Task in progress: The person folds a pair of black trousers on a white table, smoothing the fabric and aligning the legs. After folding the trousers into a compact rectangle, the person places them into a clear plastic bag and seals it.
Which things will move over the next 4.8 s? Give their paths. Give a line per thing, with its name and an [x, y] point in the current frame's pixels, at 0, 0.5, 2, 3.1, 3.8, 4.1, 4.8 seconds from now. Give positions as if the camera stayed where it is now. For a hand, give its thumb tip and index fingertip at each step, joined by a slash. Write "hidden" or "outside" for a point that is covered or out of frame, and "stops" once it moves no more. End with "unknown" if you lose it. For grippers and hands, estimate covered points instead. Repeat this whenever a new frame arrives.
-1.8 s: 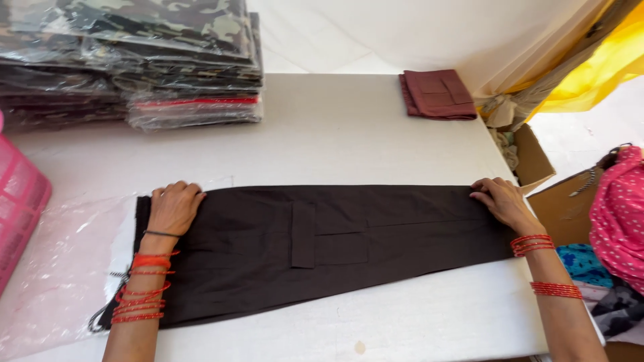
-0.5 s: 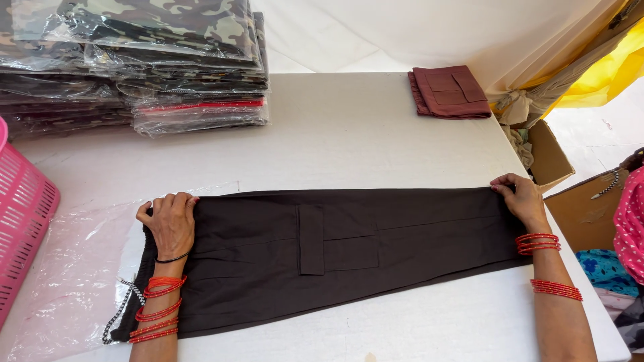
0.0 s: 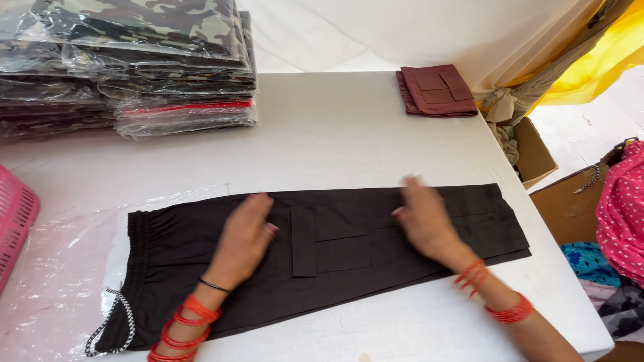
left hand: [271, 228]/[268, 202] [311, 260]/[311, 228] [349, 303]/[344, 294] [342, 249]/[341, 226] [304, 199]/[302, 182] [288, 195]/[298, 172] [190, 280]/[177, 249]
right hand: [399, 212]/[406, 182] [460, 202]/[481, 182] [529, 253]/[517, 241] [441, 241]/[436, 210] [462, 178]/[462, 160] [407, 198]/[419, 169] [494, 215]/[509, 193]

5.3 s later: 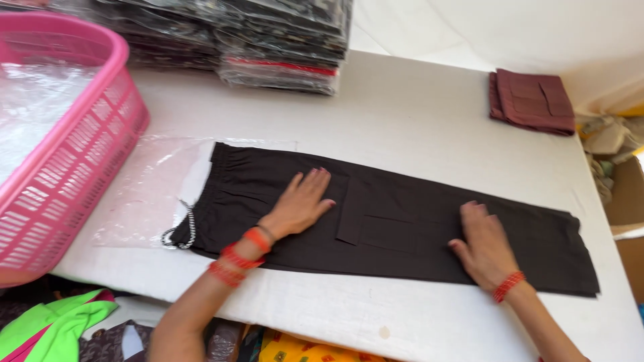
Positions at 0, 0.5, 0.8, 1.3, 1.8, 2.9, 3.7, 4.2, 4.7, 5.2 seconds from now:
black cargo trousers: [364, 219] [364, 219] [364, 219] [364, 219] [370, 222] [369, 230] [383, 227] [377, 226] [377, 225] [364, 224]
left hand: [329, 203]/[325, 174] [250, 146]/[244, 127] [253, 144]/[241, 115] [274, 237]/[266, 203] [274, 222]/[264, 187] [347, 203]/[352, 189] [369, 214]/[366, 211] [376, 209]/[376, 195] [377, 209]/[373, 195] [390, 270]/[389, 242]
right hand: [462, 237]/[481, 204] [543, 213]/[572, 199] [552, 210]/[590, 192] [496, 251]/[511, 223] [575, 248]/[604, 256] [494, 176]/[505, 156] [622, 226]/outside [578, 259]/[597, 245] [581, 260]/[605, 246] [352, 219]/[344, 191]

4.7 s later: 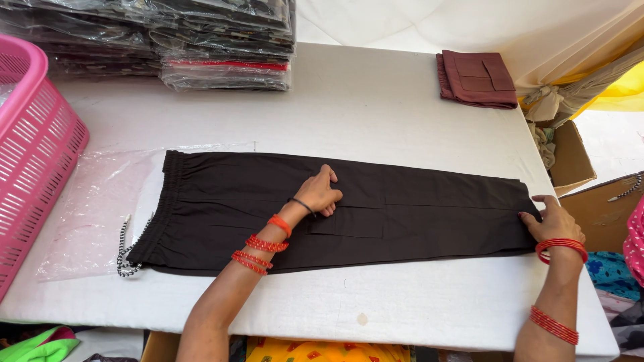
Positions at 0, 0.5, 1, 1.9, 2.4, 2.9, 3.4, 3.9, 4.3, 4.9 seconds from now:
black cargo trousers: [338, 213] [324, 211] stops
left hand: [336, 198]/[332, 185] [356, 254]/[351, 227] [362, 270]/[358, 233] [362, 277]/[341, 229] [361, 280]/[347, 234] [362, 283]/[365, 252] [363, 305]/[381, 270] [329, 248]/[330, 231] [295, 198]/[279, 169] [309, 289]/[306, 248]
right hand: [521, 216]/[537, 200] [312, 211]/[300, 185] [296, 169]/[296, 144] [286, 155]/[283, 131] [277, 222]/[260, 200] [277, 163]/[264, 142] [275, 141]/[274, 120] [266, 227]/[268, 184] [291, 212]/[291, 179] [332, 146]/[339, 121]

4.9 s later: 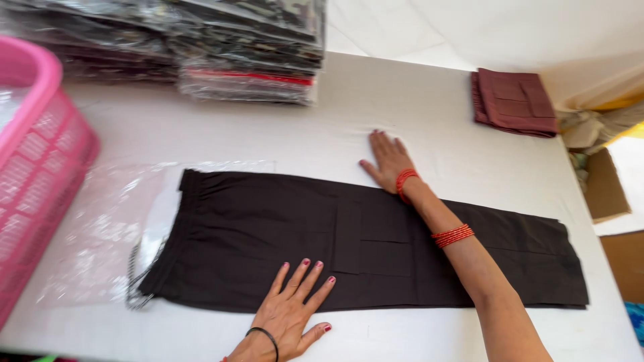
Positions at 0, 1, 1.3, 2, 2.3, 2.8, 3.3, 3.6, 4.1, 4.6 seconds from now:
left hand: [331, 325]/[329, 279] [277, 322]/[272, 284] [270, 324]/[261, 288] [261, 288]/[230, 245] [261, 288]/[232, 246] [235, 261]/[225, 262] [305, 309]/[316, 284] [294, 325]/[301, 297] [371, 298]/[378, 275] [379, 293]/[381, 279]
right hand: [359, 163]/[367, 135] [246, 164]/[247, 134] [248, 151]/[257, 117] [220, 212]/[212, 176] [214, 209]/[206, 173] [250, 241]/[248, 200] [290, 169]/[287, 143] [297, 152]/[304, 124] [371, 214]/[370, 183] [440, 153]/[454, 135]

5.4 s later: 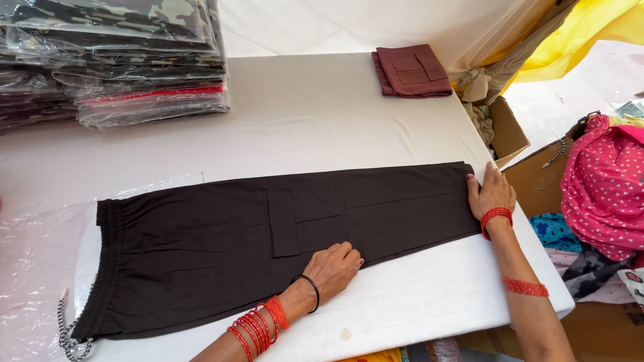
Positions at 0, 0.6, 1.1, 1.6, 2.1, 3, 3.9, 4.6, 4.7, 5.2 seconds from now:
left hand: [360, 263]/[350, 265] [361, 258]/[351, 261] [367, 260]/[360, 259] [368, 261]/[361, 260] [360, 236]/[355, 228] [343, 235]/[337, 203] stops
right hand: [467, 176]/[489, 162] [461, 188]/[486, 195] [468, 184]/[490, 182] [477, 183]/[491, 183] [454, 185]/[467, 168] [460, 158]/[461, 156] [488, 157]/[479, 173] [473, 185]/[499, 173] [438, 185]/[443, 169] [455, 166]/[468, 148]

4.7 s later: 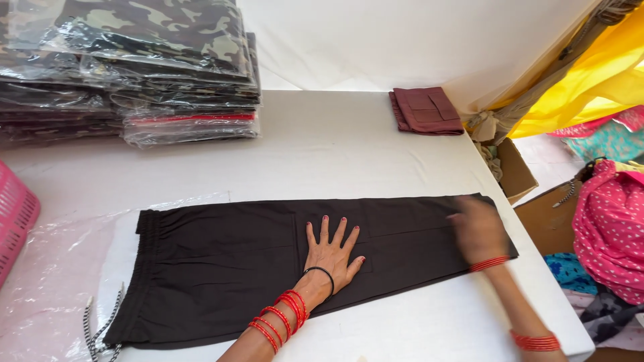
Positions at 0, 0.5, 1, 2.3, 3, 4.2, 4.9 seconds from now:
black cargo trousers: [320, 256] [320, 256] [320, 256] [323, 249] [295, 262] [261, 262] [261, 262]
left hand: [362, 258]/[355, 228] [362, 258]/[355, 227] [351, 237]/[325, 206] [287, 211]/[302, 203] [261, 207]/[285, 200] [275, 211]/[266, 192] [291, 235]/[268, 209]
right hand: [456, 216]/[461, 201] [469, 199]/[482, 183] [441, 225]/[451, 199] [490, 205]/[499, 205] [342, 180]/[347, 177] [325, 267]/[317, 230] [331, 248]/[334, 211]

